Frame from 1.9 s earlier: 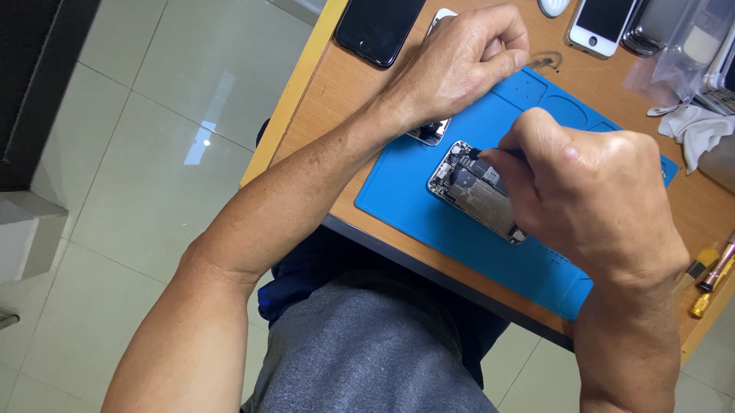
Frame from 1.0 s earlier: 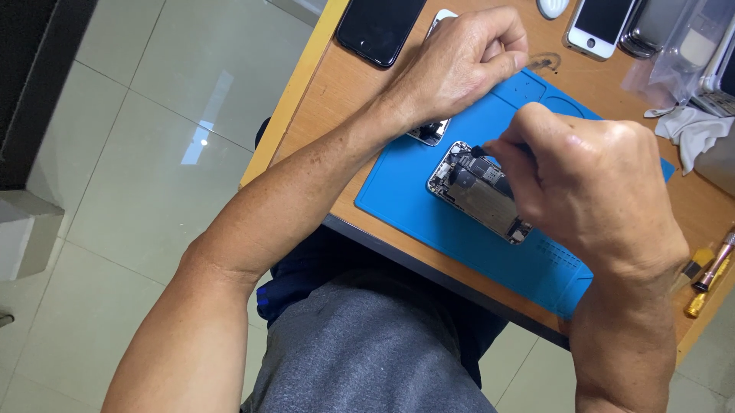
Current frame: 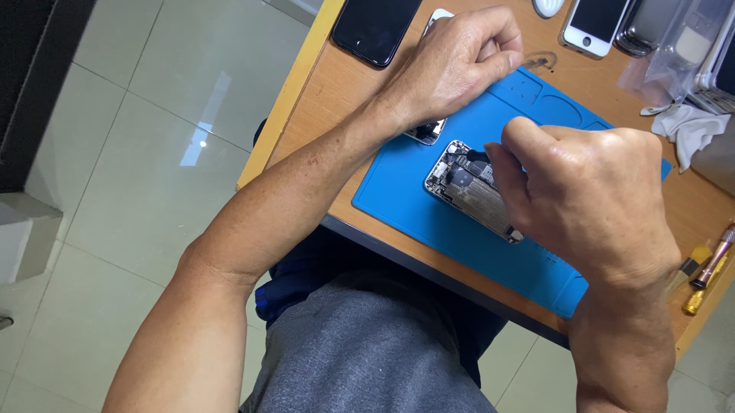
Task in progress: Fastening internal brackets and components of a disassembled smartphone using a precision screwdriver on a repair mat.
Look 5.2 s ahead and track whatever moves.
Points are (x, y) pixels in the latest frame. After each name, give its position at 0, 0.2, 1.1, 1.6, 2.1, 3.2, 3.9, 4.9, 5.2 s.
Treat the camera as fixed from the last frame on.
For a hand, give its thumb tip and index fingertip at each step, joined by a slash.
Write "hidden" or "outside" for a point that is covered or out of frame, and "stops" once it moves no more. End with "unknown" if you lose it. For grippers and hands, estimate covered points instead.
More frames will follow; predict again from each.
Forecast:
black precision screwdriver: (487, 155) (482, 155) (589, 170) (560, 189) (559, 179) (551, 184) (519, 166) (504, 186) (503, 174)
opened smartphone chassis with exposed internals: (478, 193) (478, 193) (497, 202) (498, 203) (500, 202) (494, 199) stops
left hand: (519, 55)/(511, 65) (519, 56)/(510, 66) (439, 197)/(439, 184) (444, 200)/(432, 197) (447, 204)/(440, 194) (445, 203)/(439, 174) stops
right hand: (502, 137)/(545, 174) (496, 134)/(543, 180) (605, 166)/(599, 175) (563, 195)/(578, 188) (563, 194)/(568, 164) (532, 178)/(532, 167) (520, 160)/(521, 163) (502, 187)/(498, 179) (507, 179)/(506, 166)

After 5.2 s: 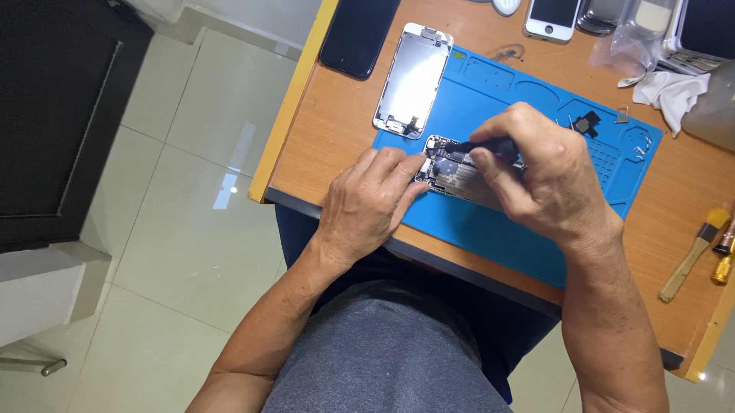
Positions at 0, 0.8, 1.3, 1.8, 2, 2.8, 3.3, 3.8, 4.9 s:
black precision screwdriver: (473, 147) (474, 144) (454, 134) (455, 120) (456, 120) (467, 120) (577, 173) (570, 200) (562, 198)
left hand: (427, 184)/(421, 154) (428, 183)/(420, 155) (426, 182)/(418, 156) (425, 182)/(417, 157) (426, 183)/(418, 157) (426, 183)/(417, 159) (420, 195)/(416, 178) (428, 202)/(428, 164) (436, 191)/(426, 161)
right hand: (477, 150)/(476, 140) (479, 149)/(481, 142) (457, 138)/(465, 139) (448, 109)/(472, 118) (451, 104)/(476, 119) (449, 93)/(499, 134) (577, 189)/(575, 174) (561, 219)/(560, 206) (555, 217)/(554, 204)

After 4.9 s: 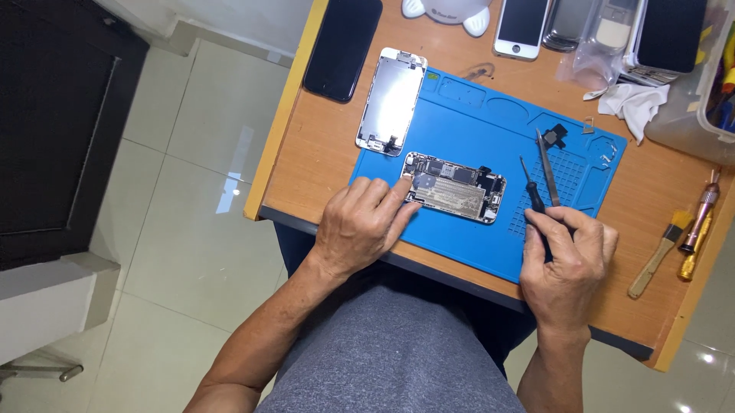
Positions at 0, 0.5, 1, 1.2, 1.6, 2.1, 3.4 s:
left hand: (419, 203)/(408, 177) (431, 205)/(419, 161) (418, 188)/(403, 162) (416, 184)/(403, 161) (416, 187)/(410, 160) (415, 173)/(417, 158) (412, 168)/(413, 163)
right hand: (532, 222)/(529, 210) (532, 222)/(531, 210) (531, 214)/(532, 202) (484, 191)/(486, 175) (448, 175)/(450, 160) (447, 181)/(447, 164) (447, 174)/(444, 158)

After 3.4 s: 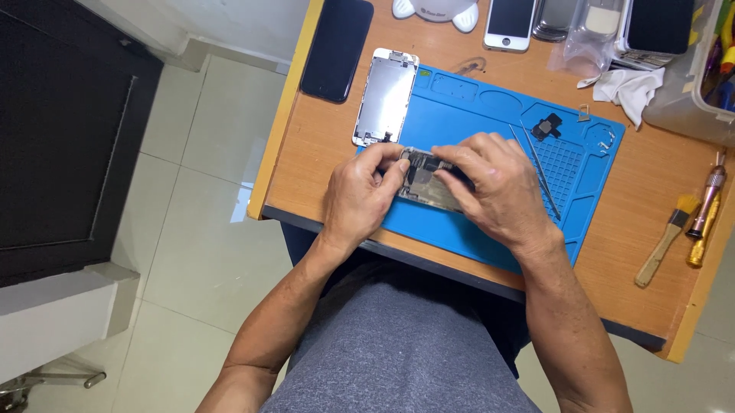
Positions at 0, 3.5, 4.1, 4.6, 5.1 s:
black precision screwdriver: hidden (525, 91) (487, 84) (497, 82) (520, 84)
right hand: (437, 168)/(434, 153) (529, 83)/(542, 86) (490, 86)/(496, 80) (503, 80)/(508, 80) (534, 69)/(527, 80)

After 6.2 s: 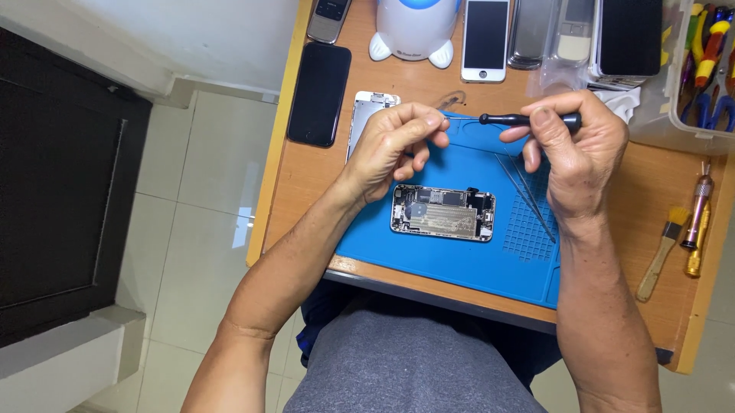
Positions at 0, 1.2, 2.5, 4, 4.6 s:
black precision screwdriver: (519, 119) (523, 135) (523, 137) (487, 169) (450, 182)
left hand: (438, 118)/(445, 125) (443, 126)/(444, 140) (447, 128)/(447, 142) (414, 106)/(414, 115) (407, 109)/(410, 116)
right hand: (535, 106)/(526, 116) (548, 128)/(541, 131) (541, 126)/(538, 129) (495, 160)/(498, 168) (453, 176)/(457, 181)

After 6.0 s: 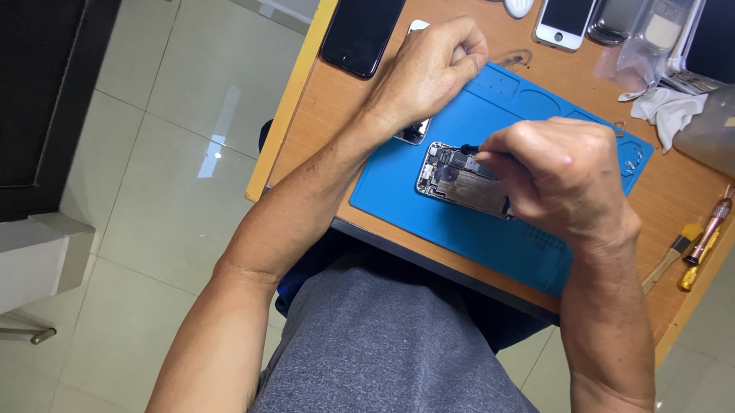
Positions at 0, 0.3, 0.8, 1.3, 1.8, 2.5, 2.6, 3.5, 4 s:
right hand: (482, 147)/(495, 154) (478, 139)/(502, 145) (487, 141)/(500, 147) (480, 145)/(496, 152) (481, 146)/(506, 152) (486, 156)/(482, 128) (480, 148)/(496, 155) (479, 141)/(529, 165) (472, 148)/(520, 159)

